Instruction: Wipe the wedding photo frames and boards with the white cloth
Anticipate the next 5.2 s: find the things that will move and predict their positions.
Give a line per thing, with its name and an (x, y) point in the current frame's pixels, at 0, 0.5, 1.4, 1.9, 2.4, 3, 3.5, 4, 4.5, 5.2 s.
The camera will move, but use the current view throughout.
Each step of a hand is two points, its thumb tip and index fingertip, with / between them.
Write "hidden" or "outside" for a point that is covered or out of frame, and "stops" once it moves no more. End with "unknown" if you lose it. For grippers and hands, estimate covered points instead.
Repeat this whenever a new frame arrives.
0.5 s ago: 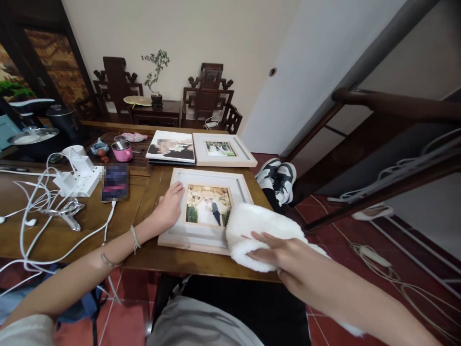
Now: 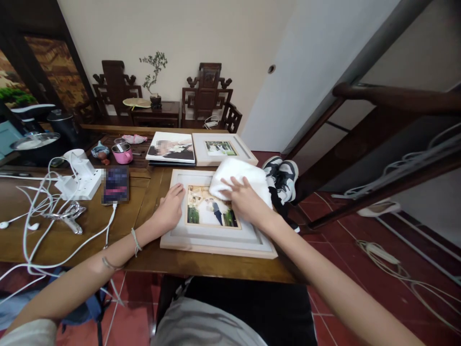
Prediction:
white fluffy cloth: (241, 185) (245, 201) (247, 188) (259, 230) (233, 177) (231, 204) (226, 216) (216, 177) (213, 205) (245, 226)
left hand: (176, 206)/(190, 192) (176, 205)/(189, 193) (176, 205)/(189, 193) (176, 204)/(189, 193) (176, 206)/(189, 194) (177, 205)/(188, 193) (178, 204)/(189, 193) (187, 197)/(189, 183) (189, 196)/(187, 183) (185, 201)/(188, 191)
right hand: (237, 200)/(220, 191) (253, 223)/(222, 211) (255, 204)/(226, 200) (281, 254)/(241, 257) (233, 195)/(216, 186) (233, 224)/(203, 215) (232, 239)/(199, 238) (214, 195)/(191, 188) (214, 225)/(185, 225) (259, 251)/(223, 256)

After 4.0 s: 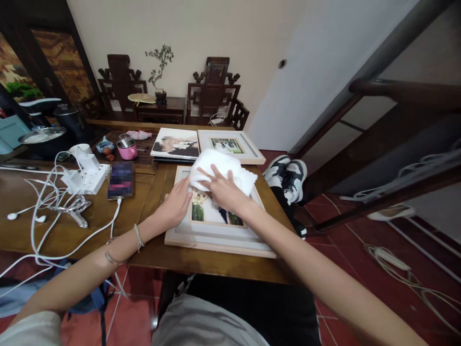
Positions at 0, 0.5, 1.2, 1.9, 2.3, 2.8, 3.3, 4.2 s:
white fluffy cloth: (221, 174) (218, 202) (251, 225) (272, 222) (202, 170) (253, 172) (268, 217) (216, 224)
left hand: (191, 193)/(193, 179) (194, 193)/(191, 179) (189, 197)/(192, 187) (182, 201)/(194, 188) (181, 203)/(196, 190) (180, 202)/(195, 190) (181, 201)/(195, 189) (183, 196)/(194, 185)
right hand: (219, 193)/(195, 185) (218, 223)/(189, 222) (265, 251)/(227, 255) (291, 242)/(256, 239) (198, 181)/(181, 179) (255, 186)/(231, 184) (291, 241)/(256, 238) (214, 253)/(183, 245)

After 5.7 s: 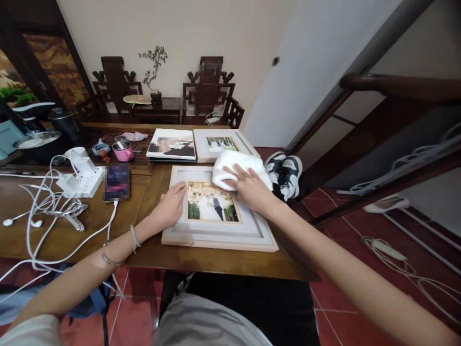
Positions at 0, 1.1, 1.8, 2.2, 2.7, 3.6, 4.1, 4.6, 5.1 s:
white fluffy cloth: (241, 172) (239, 199) (231, 174) (231, 223) (217, 181) (224, 169) (279, 215) (254, 176) (253, 220)
right hand: (241, 190)/(223, 182) (245, 223)/(215, 213) (228, 193)/(210, 185) (241, 250)/(203, 247) (212, 199)/(190, 194) (209, 183)/(200, 180) (294, 244)/(250, 236) (258, 190)/(233, 186) (261, 253)/(222, 240)

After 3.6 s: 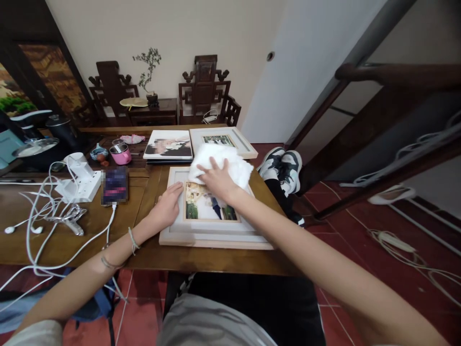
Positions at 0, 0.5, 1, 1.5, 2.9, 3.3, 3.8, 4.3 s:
white fluffy cloth: (220, 167) (276, 211) (250, 173) (249, 217) (238, 217) (227, 179) (228, 193) (225, 220)
right hand: (206, 182)/(197, 180) (292, 239)/(248, 233) (254, 187)/(229, 184) (258, 250)/(220, 239) (249, 243)/(209, 232) (225, 196)/(205, 189) (230, 213)/(201, 203) (232, 247)/(193, 242)

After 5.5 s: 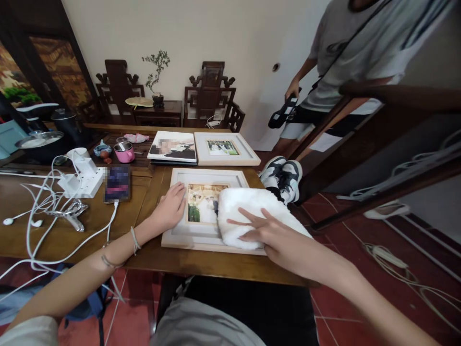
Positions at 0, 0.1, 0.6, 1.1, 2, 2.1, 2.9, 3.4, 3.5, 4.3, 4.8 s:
white fluffy cloth: (257, 218) (248, 220) (265, 222) (258, 180) (208, 182) (210, 169) (260, 184) (223, 226) (217, 225) (250, 220) (230, 177)
left hand: (185, 199)/(189, 190) (183, 199)/(189, 190) (181, 202)/(190, 191) (184, 199)/(190, 189) (193, 197)/(190, 180) (193, 199)/(191, 181) (178, 205)/(192, 194) (180, 202)/(191, 191) (180, 202)/(191, 190) (178, 204)/(192, 192) (184, 202)/(193, 193)
right hand: (276, 247)/(233, 243) (260, 248)/(218, 241) (279, 255)/(239, 247) (263, 199)/(236, 191) (197, 197)/(186, 194) (197, 181)/(187, 177) (266, 201)/(240, 199) (223, 258)/(191, 246) (214, 257)/(184, 244) (260, 251)/(225, 238) (224, 195)/(206, 184)

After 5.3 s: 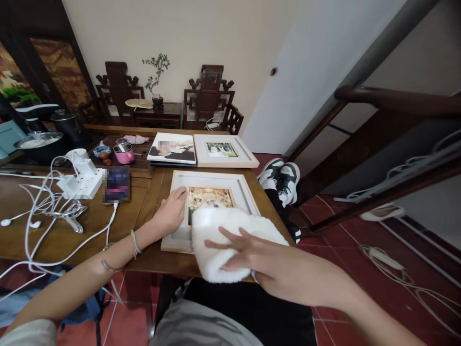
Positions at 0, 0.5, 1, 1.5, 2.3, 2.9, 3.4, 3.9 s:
white fluffy cloth: (236, 243) (213, 184) (256, 218) (226, 220) (269, 227) (273, 207) (220, 171) (261, 180)
left hand: (182, 203)/(191, 193) (192, 198)/(188, 180) (188, 203)/(189, 193) (182, 202)/(189, 192) (180, 204)/(191, 192) stops
right hand: (267, 272)/(216, 277) (212, 202)/(190, 198) (274, 243)/(237, 238) (233, 250)/(200, 243) (275, 259)/(240, 252) (281, 234)/(250, 230) (207, 187)/(198, 183) (260, 194)/(238, 193)

